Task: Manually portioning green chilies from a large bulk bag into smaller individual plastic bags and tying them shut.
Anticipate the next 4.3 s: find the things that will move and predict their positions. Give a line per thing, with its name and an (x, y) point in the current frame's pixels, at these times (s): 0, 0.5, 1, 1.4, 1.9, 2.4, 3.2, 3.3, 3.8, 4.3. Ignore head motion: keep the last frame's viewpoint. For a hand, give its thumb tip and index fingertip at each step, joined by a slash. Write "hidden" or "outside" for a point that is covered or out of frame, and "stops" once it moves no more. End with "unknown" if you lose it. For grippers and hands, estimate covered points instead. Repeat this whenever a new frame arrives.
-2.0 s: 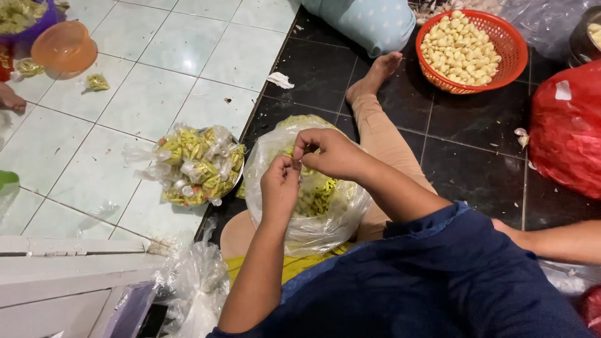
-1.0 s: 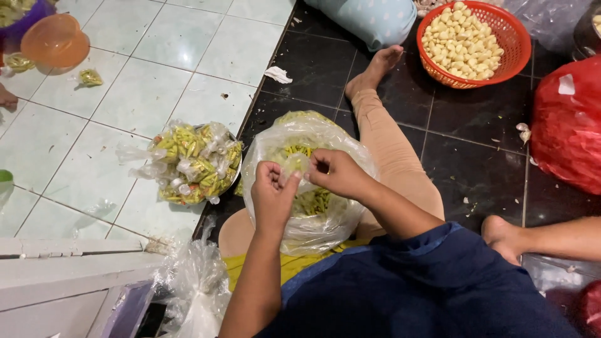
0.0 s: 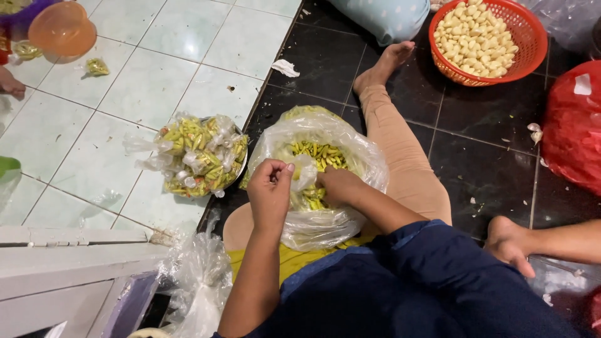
small clear plastic chili bag: (303, 177) (309, 168) (312, 162) (306, 167) (310, 162) (335, 181) (353, 199) (352, 202) (340, 233) (329, 225)
left hand: (292, 168)/(289, 173) (295, 158)/(294, 163) (295, 155)/(295, 161) (287, 151)/(289, 156) (288, 152)/(286, 154) (335, 195)/(335, 205) (329, 230)/(345, 207) (341, 235)/(350, 211) (347, 228)/(350, 228) (313, 232)/(312, 229)
right hand: (326, 199)/(322, 188) (311, 163)/(318, 147) (316, 142)/(313, 134) (309, 147)/(297, 147) (325, 177)/(312, 142) (329, 149)/(324, 160) (408, 91)/(388, 109) (398, 104)/(378, 122) (356, 210)/(354, 183) (384, 213)/(362, 205)

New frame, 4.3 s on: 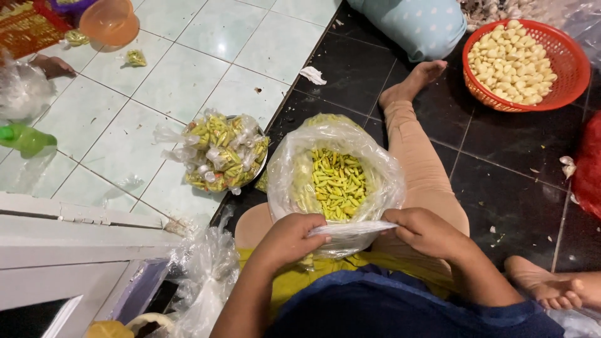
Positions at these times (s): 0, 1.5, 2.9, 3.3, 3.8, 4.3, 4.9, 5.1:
small clear plastic chili bag: (342, 235) (346, 198) (210, 130) (215, 126) (216, 120) (248, 95) stops
bundle of empty clear plastic bags: (207, 274) (207, 274) (207, 274) (207, 274) (207, 274) (207, 274) (210, 256) (250, 231)
left hand: (325, 240)/(325, 236) (342, 204)/(340, 203) (217, 143)/(212, 148) (219, 140)/(212, 122) (236, 144)/(217, 115) (177, 197)/(171, 172) (201, 243)/(178, 212) (251, 239)/(231, 190)
right hand: (400, 229)/(378, 218) (345, 205)/(354, 207) (399, 202)/(406, 194) (393, 205)/(401, 200) (394, 205)/(401, 201) (392, 201)/(397, 198) (402, 196)/(403, 195) (382, 199)/(384, 192)

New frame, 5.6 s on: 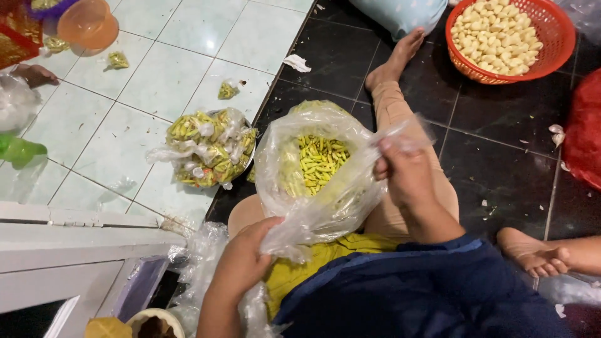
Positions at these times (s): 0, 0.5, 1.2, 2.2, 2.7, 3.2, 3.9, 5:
bundle of empty clear plastic bags: (235, 263) (202, 281) (203, 271) stops
small clear plastic chili bag: (362, 174) (394, 158) (358, 186) (358, 171) (347, 203) (337, 196) (358, 201) (343, 207)
left hand: (261, 260)/(278, 220) (223, 277)/(224, 268) (252, 205)/(283, 197) (259, 194)/(242, 173) (346, 230)/(343, 223) (346, 224)/(342, 220) (357, 243)/(350, 224) (351, 226)/(339, 210)
right hand: (385, 143)/(377, 147) (417, 146)/(416, 150) (402, 168)/(395, 168) (436, 163)/(439, 163) (349, 237)/(371, 231) (361, 218)/(373, 218) (368, 217)/(372, 218) (355, 198)/(358, 196)

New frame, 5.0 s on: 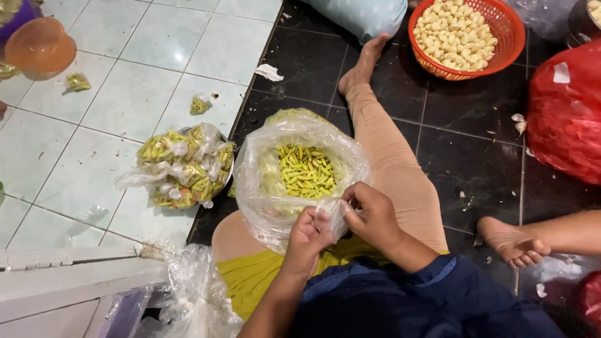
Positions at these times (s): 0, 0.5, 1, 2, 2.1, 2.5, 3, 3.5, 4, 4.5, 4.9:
small clear plastic chili bag: (331, 214) (318, 201) (313, 192) (256, 191) (261, 187) (263, 187) (278, 178) (283, 174) (265, 179) (270, 179) (276, 174)
handful of green chilies: hidden hidden hidden hidden hidden (309, 186) (276, 147) hidden hidden hidden hidden
handful of green chilies: hidden hidden hidden hidden hidden hidden hidden hidden hidden (305, 188) (299, 133)
left hand: (341, 233)/(327, 218) (307, 222)/(303, 190) (312, 211)/(305, 198) (294, 209)/(247, 169) (293, 203)/(252, 167) (295, 203)/(258, 175) (306, 188)/(278, 169) (307, 178)/(279, 162) (296, 183)/(261, 166) (296, 186)/(260, 165) (298, 183)/(267, 160)
right hand: (342, 204)/(345, 202) (330, 216)/(334, 217) (330, 213)/(332, 191) (301, 185)/(301, 173) (299, 207)/(299, 180) (313, 200)/(308, 193) (282, 159)/(267, 156) (284, 154)/(265, 161) (309, 194)/(300, 176) (315, 201)/(308, 194) (294, 150)/(289, 132)

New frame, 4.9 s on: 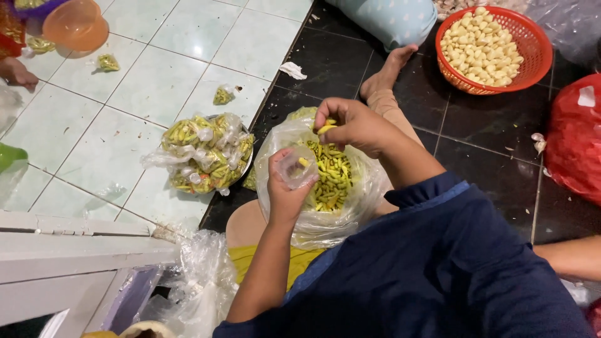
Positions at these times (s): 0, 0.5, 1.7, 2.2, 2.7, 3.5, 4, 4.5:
small clear plastic chili bag: (297, 166) (299, 170) (301, 173) (301, 179) (304, 178) (321, 165) (323, 160) (351, 183)
handful of green chilies: hidden hidden hidden (323, 176) (332, 158) hidden hidden hidden
left hand: (318, 178)/(290, 151) (326, 174)/(297, 149) (324, 192)/(292, 151) (293, 175)/(289, 168) (293, 165)/(294, 165) (305, 155)/(306, 156) (307, 155)/(305, 153) (357, 213)/(347, 184)
right hand: (320, 143)/(316, 125) (307, 163)/(294, 155) (328, 208)/(324, 194) (326, 189)/(319, 178) (329, 147)/(327, 139) (321, 127)/(321, 119) (340, 180)/(330, 143) (346, 176)/(344, 172)

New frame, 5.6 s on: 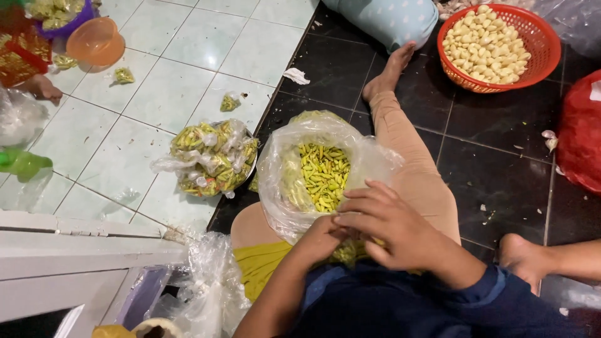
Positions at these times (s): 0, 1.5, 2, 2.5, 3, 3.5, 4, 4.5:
small clear plastic chili bag: (352, 239) (353, 208) (348, 214) (366, 220) (347, 223) (357, 218) (246, 92) (228, 114)
left hand: (350, 230)/(357, 232) (350, 196)/(355, 190) (351, 211)/(350, 208) (369, 226)/(368, 231) (344, 215)/(349, 215) (361, 224)/(362, 215) (235, 96)/(232, 89) (219, 101)/(201, 96)
right hand: (365, 235)/(338, 220) (358, 217)/(365, 212) (351, 216)/(361, 217) (371, 211)/(371, 217) (354, 222)/(349, 218) (362, 211)/(358, 209) (375, 182)/(381, 166) (368, 182)/(374, 168)

